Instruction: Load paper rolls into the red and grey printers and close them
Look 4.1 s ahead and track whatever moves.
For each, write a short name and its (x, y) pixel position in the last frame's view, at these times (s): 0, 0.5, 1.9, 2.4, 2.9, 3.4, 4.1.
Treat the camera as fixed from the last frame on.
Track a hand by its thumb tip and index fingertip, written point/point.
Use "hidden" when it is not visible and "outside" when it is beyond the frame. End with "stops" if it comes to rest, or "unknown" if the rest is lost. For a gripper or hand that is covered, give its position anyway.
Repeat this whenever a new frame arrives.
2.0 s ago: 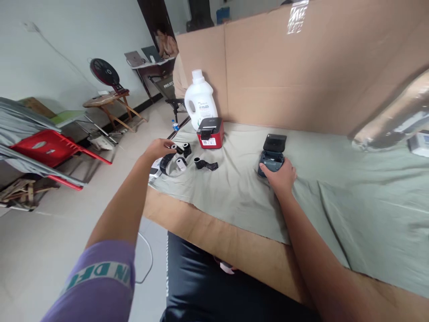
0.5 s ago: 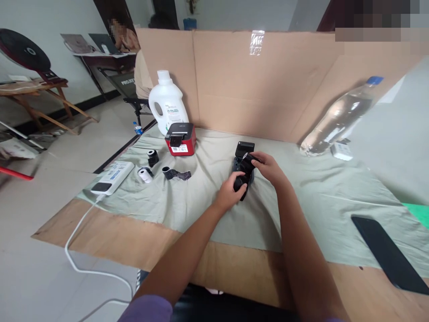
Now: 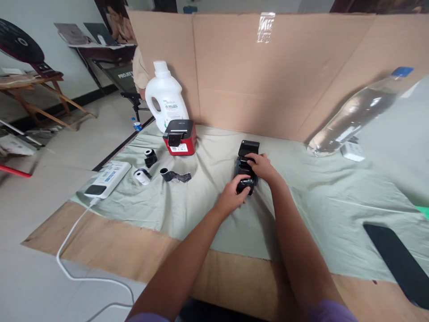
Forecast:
grey portable printer: (245, 172) (245, 172) (245, 173) (245, 173) (247, 173) (243, 169) (311, 159)
left hand: (249, 188)/(250, 178) (250, 188)/(253, 181) (250, 190)/(256, 189) (250, 189)/(256, 189) (240, 183)/(232, 164) (242, 182)/(235, 167) (303, 169)/(304, 159)
right hand: (249, 161)/(243, 158) (255, 157)/(253, 154) (250, 165)/(250, 156) (250, 166)/(250, 156) (257, 164)/(255, 156) (260, 164)/(249, 166) (335, 150)/(313, 158)

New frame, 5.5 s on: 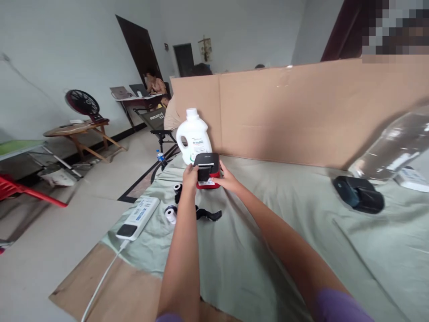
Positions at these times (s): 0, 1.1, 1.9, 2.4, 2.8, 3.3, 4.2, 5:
red printer with black lid: (207, 171) (285, 206) stops
left hand: (197, 166)/(195, 162) (275, 215)/(266, 194) (271, 214)/(270, 205) (268, 208)/(270, 206) (266, 206)/(267, 210) (265, 205)/(267, 211) (269, 206)/(269, 187) (272, 208)/(269, 188)
right hand: (210, 179)/(217, 158) (284, 229)/(314, 193) (286, 228)/(313, 194) (288, 227)/(303, 198) stops

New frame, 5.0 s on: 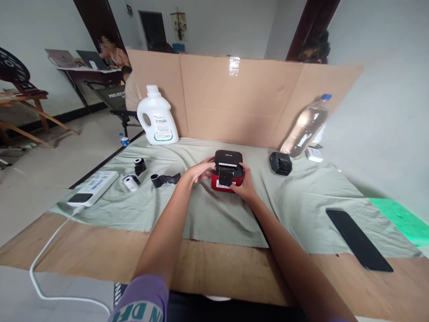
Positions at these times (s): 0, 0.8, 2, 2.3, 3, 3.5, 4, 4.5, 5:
white paper roll with black tail: hidden hidden hidden (228, 166) (229, 160) (231, 151) (199, 159) (198, 162) (200, 163)
left hand: (216, 170)/(219, 158) (214, 168)/(217, 160) (214, 172)/(213, 164) (214, 172)/(213, 164) (216, 171)/(215, 163) (214, 169)/(215, 162) (193, 161)/(195, 163) (195, 162)/(190, 155) (206, 172)/(198, 151)
right hand: (229, 183)/(239, 164) (227, 184)/(243, 158) (235, 174)/(245, 157) (248, 159)/(243, 151) (230, 166)/(227, 167) (232, 154)/(233, 152) (197, 163)/(200, 156) (199, 160)/(202, 159) (200, 164)/(205, 155)

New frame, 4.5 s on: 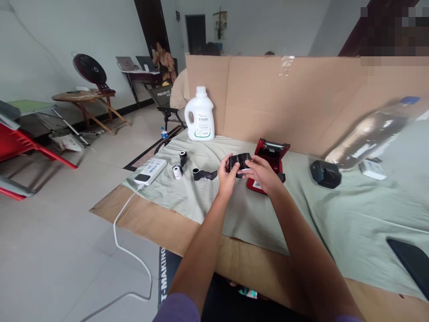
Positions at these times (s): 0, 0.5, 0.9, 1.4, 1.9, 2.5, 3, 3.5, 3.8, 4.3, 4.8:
white paper roll with black tail: (242, 162) (244, 163) (235, 159) (232, 158) (240, 165) (245, 170) (251, 167) (253, 167) (258, 159) (248, 164) (244, 166)
left hand: (239, 162)/(233, 154) (248, 172)/(243, 152) (239, 161)/(227, 147) (233, 162)/(229, 148) (241, 171)/(239, 155) (257, 184)/(247, 154) (256, 175)/(244, 167) (259, 181)/(240, 151) (250, 169)/(247, 166) (247, 169)/(244, 160) (246, 165)/(238, 153)
right hand: (244, 160)/(245, 159) (243, 165)/(248, 156) (242, 162)/(239, 157) (236, 171)/(235, 165) (261, 165)/(257, 157) (271, 155)/(261, 158) (253, 164)/(254, 160) (252, 165)/(254, 159) (256, 159)/(259, 152) (245, 165)/(248, 161) (245, 164)/(251, 157)

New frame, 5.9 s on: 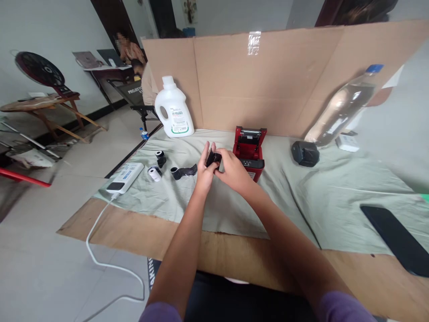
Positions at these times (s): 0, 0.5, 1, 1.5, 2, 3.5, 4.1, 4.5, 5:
white paper roll with black tail: (214, 160) (214, 158) (224, 153) (223, 155) (219, 157) (217, 164) stops
left hand: (219, 160)/(210, 141) (214, 159)/(210, 139) (206, 151)/(214, 145) (220, 160)/(219, 150) (225, 163)/(223, 153) (221, 167)/(222, 156) (219, 169)/(221, 155) (220, 170)/(222, 160) (219, 170)/(219, 158)
right hand: (217, 169)/(211, 153) (213, 161)/(215, 162) (222, 155)/(223, 157) (223, 159)/(225, 156) (224, 155)/(221, 163) (223, 168)/(219, 165) (217, 171)/(219, 166) (222, 169)/(219, 166) (221, 170)/(218, 166)

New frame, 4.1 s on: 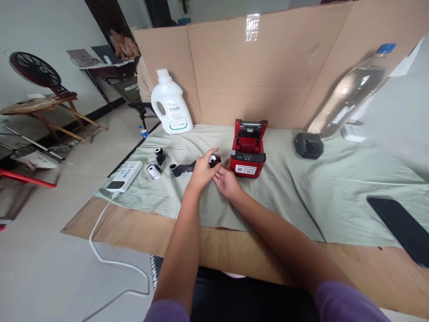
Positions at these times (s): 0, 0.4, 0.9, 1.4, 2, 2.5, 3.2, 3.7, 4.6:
white paper roll with black tail: (214, 161) (216, 162) (214, 161) (199, 154) (186, 146) (182, 151) (173, 155) (170, 156) hidden
left hand: (219, 165)/(221, 150) (220, 166)/(222, 155) (219, 165)/(219, 153) (208, 147)/(204, 148) (190, 150)/(187, 144) (187, 155)/(181, 153) (177, 157)/(170, 157) (176, 159)/(169, 159) unknown
right hand: (217, 167)/(219, 162) (222, 164)/(219, 161) (221, 165)/(218, 161) (219, 165)/(214, 163) (217, 164)/(213, 164) (213, 164)/(211, 164) (210, 166)/(208, 166) stops

